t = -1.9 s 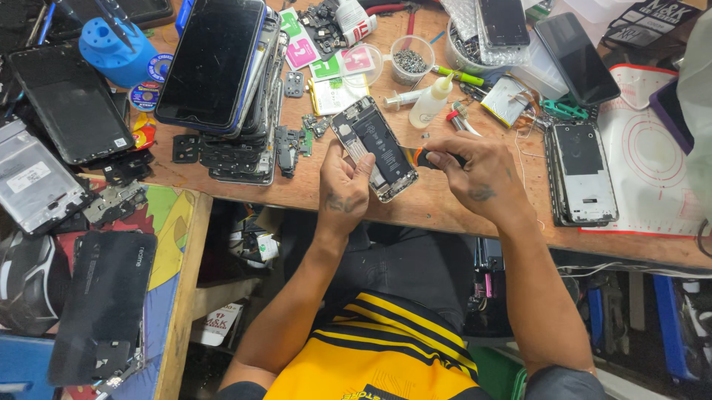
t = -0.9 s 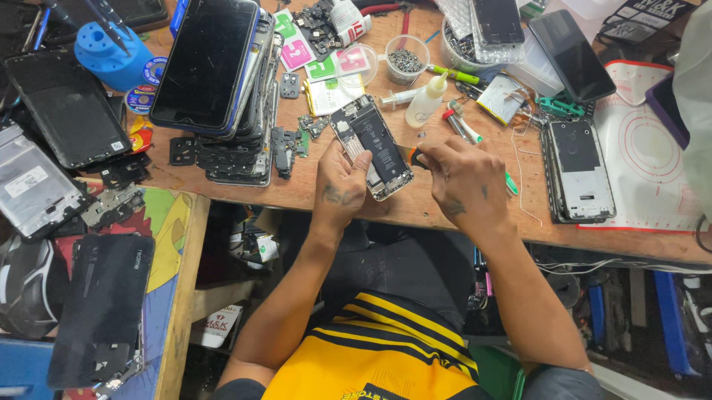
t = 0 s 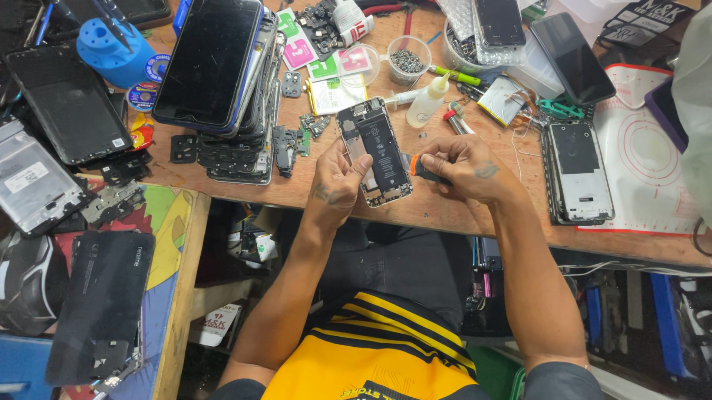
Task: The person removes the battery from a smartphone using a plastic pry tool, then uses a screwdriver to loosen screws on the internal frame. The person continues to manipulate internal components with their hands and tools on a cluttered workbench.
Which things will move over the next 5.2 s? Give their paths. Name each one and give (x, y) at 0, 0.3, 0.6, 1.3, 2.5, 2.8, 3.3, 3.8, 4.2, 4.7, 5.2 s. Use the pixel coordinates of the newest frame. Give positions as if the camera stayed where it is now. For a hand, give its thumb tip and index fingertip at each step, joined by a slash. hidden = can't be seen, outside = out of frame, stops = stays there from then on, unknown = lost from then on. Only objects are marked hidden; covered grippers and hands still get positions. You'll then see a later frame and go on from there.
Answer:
black phone battery: (383, 152) (382, 150) (382, 150) (384, 155) (383, 166) (384, 165) (383, 163) (375, 155) (369, 158) stops
orange and black pry tool: (436, 171) (436, 168) (431, 158) (422, 148) (433, 162) (433, 164) (427, 163) (420, 164) (418, 171) stops
left hand: (372, 155)/(374, 139) (371, 154)/(375, 137) (372, 152)/(375, 140) (374, 157)/(375, 143) (368, 151)/(383, 145) (369, 151)/(384, 148) (364, 148)/(373, 155) (354, 144)/(364, 150) (347, 141)/(364, 139) (349, 140)/(369, 136) (349, 140)/(367, 131)
right hand: (423, 161)/(418, 166) (421, 160)/(418, 157) (414, 154)/(418, 148) (404, 146)/(413, 141) (418, 150)/(409, 151) (419, 150)/(408, 153) (419, 160)/(416, 148) (407, 154)/(403, 144) (404, 155)/(397, 149) (403, 156)/(396, 161) (402, 155)/(394, 161)

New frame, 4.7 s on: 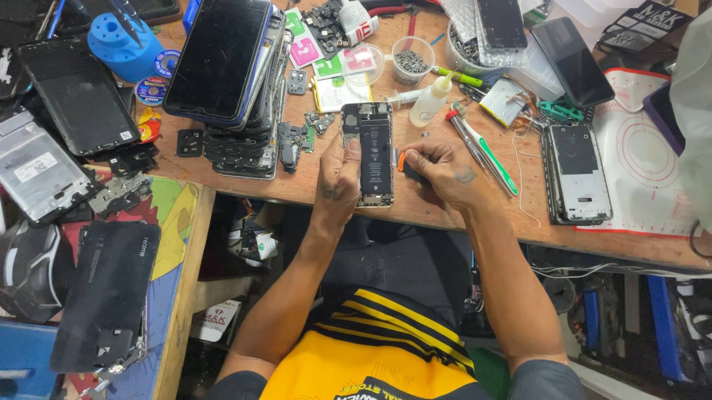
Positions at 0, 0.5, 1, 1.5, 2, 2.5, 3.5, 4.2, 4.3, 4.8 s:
orange and black pry tool: (422, 173) (422, 174) (422, 173) (416, 180) (412, 181) (414, 190) (411, 183) (412, 195) stops
left hand: (355, 138)/(375, 134) (356, 138)/(374, 129) (358, 138)/(372, 141) (356, 137)/(363, 140) (345, 135)/(359, 131) (343, 135)/(362, 128) (346, 136)/(359, 137) (343, 136)/(362, 133) stops
right hand: (409, 155)/(401, 159) (407, 154)/(399, 160) (407, 153)/(402, 149) (404, 173)/(403, 162) (408, 167)/(410, 168) (401, 167)/(404, 174) (406, 176)/(408, 175) (396, 169)/(405, 176) stops

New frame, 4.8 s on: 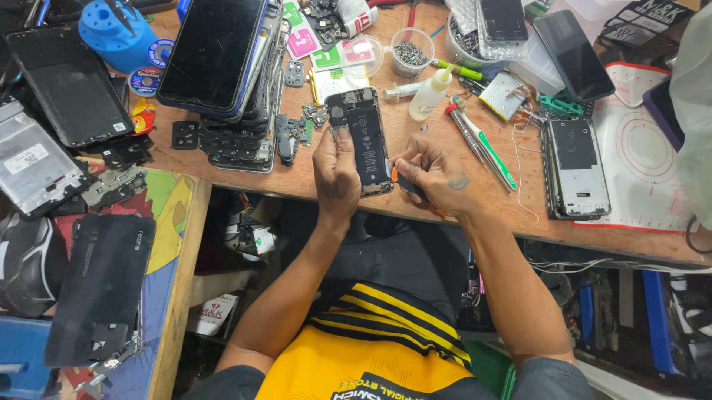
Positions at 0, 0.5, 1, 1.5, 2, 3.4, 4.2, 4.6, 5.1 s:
opened smartphone chassis: (359, 142) (366, 143) (364, 147) (364, 142) (381, 155) stops
black phone battery: (367, 144) (374, 146) (372, 149) (373, 144) (389, 157) (386, 159) (383, 157) (386, 155) (385, 150)
orange and black pry tool: (414, 191) (413, 184) (413, 191) (439, 181) (471, 178) stops
left hand: (343, 128)/(361, 123) (349, 130)/(368, 132) (349, 132)/(369, 129) (348, 127)/(362, 135) (369, 142)/(375, 133) (371, 157)/(384, 147) (365, 152)/(381, 144) (369, 151)/(384, 131) (373, 153)/(383, 122)
right hand: (395, 160)/(402, 167) (398, 160)/(406, 162) (397, 159)/(403, 165) (429, 158)/(429, 157) (392, 200)/(395, 159) (402, 182)/(395, 159) (398, 179)/(391, 158) (386, 182)/(384, 156) (394, 170)/(393, 156)

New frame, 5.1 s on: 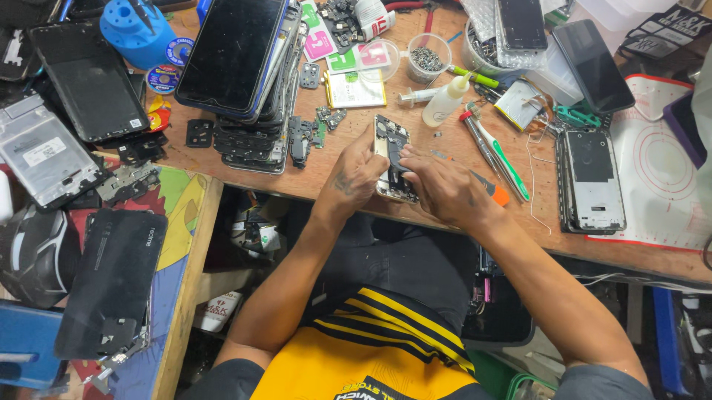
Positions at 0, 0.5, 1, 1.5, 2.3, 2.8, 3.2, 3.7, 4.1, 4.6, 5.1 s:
opened smartphone chassis: (395, 159) (396, 156) (399, 154) (395, 153) (397, 153) (399, 154) (401, 154) (402, 155) (407, 160) (392, 187) (390, 159)
black phone battery: (399, 154) (402, 153) (406, 149) (402, 143) (410, 147) (415, 147) (421, 144) (430, 141) (442, 140) (423, 159) (402, 145)
white adhesive strip: hidden hidden hidden hidden (397, 168) (398, 169) (399, 165) (402, 161) (407, 163) (392, 194) (391, 182)
white adhesive strip: hidden hidden hidden hidden (406, 171) (408, 171) (408, 167) (411, 164) (416, 166) (404, 192) (402, 180)
left hand: (387, 157)/(398, 126) (387, 160)/(399, 120) (390, 158)/(395, 112) (386, 157)/(391, 112) (390, 158)/(390, 110) (390, 161)/(391, 112) (392, 162)/(391, 107) (395, 162)/(394, 108) (399, 168)/(400, 115) (392, 171)/(404, 119) (365, 114)/(395, 107)
right hand: (407, 175)/(407, 161) (414, 168)/(411, 158) (419, 158)/(415, 151) (401, 172)/(399, 147) (408, 154)/(409, 143) (412, 151)/(412, 143) (417, 146)/(418, 140) (435, 139)/(432, 147) (454, 125)/(450, 140) (424, 164)/(423, 160) (396, 161)/(402, 149)

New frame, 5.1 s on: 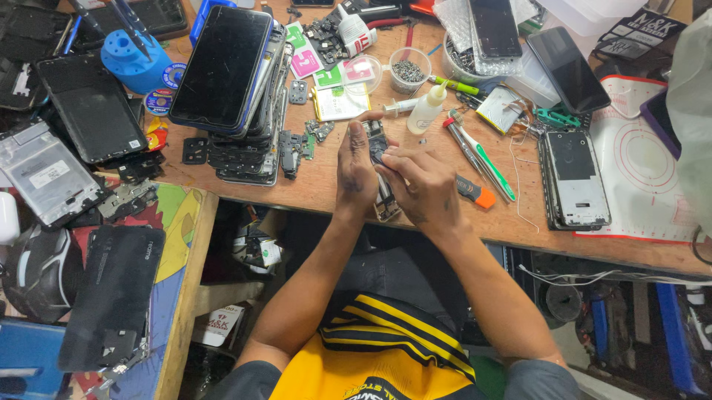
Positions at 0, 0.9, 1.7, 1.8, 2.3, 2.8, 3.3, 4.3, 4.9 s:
opened smartphone chassis: (378, 168) (379, 171) (373, 172) (376, 176) (376, 177) (358, 168) (356, 172) (393, 186) (387, 179)
black phone battery: (386, 153) (406, 150) (454, 149) (443, 159) (430, 159) (438, 235) hidden hidden hidden
white adhesive strip: (379, 189) (376, 169) (374, 171) (377, 176) (377, 178) (359, 168) (355, 171) (392, 189) (391, 177)
white adhesive strip: (390, 187) (386, 165) (383, 169) (387, 174) (387, 177) (367, 165) (364, 170) (400, 193) (395, 184)
left hand: (351, 126)/(380, 118) (343, 125)/(377, 116) (364, 127)/(381, 118) (374, 133)/(390, 121) (383, 141)/(390, 121) (348, 131)/(359, 114) (322, 122)/(365, 130) (400, 133)/(397, 117) (404, 195)/(385, 138)
right hand: (381, 169)/(386, 157) (399, 151)/(403, 144) (469, 147)/(461, 143) (453, 162)/(449, 151) (428, 159)/(434, 155) (448, 245)/(446, 226) (299, 252)/(299, 244) (407, 165)/(408, 159) (396, 162)/(401, 158)

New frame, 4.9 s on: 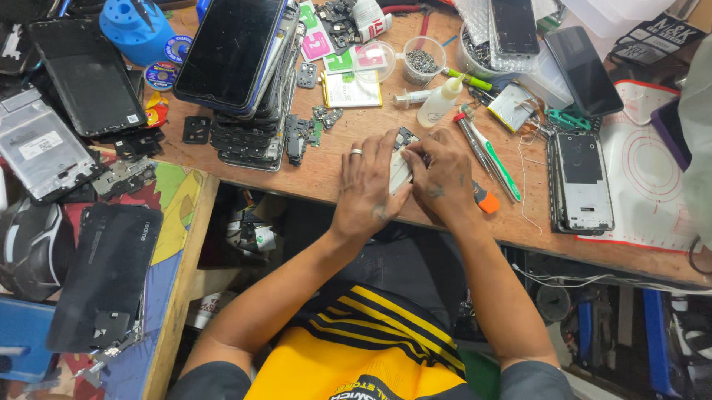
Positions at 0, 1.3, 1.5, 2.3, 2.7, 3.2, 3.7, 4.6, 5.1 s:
white adhesive strip: (402, 176) (401, 177) (401, 177) (392, 178) (392, 176) (392, 177) (399, 176) (423, 160) (445, 153)
left hand: (409, 188)/(395, 127) (398, 194)/(403, 135) stops
right hand: (403, 153)/(408, 149) (537, 130)/(536, 131) (477, 153)/(479, 150) (410, 161)/(418, 156) (411, 167)/(416, 159) (407, 167)/(417, 161) (419, 157)/(425, 143) (471, 139)/(473, 133) (516, 121)/(516, 121)

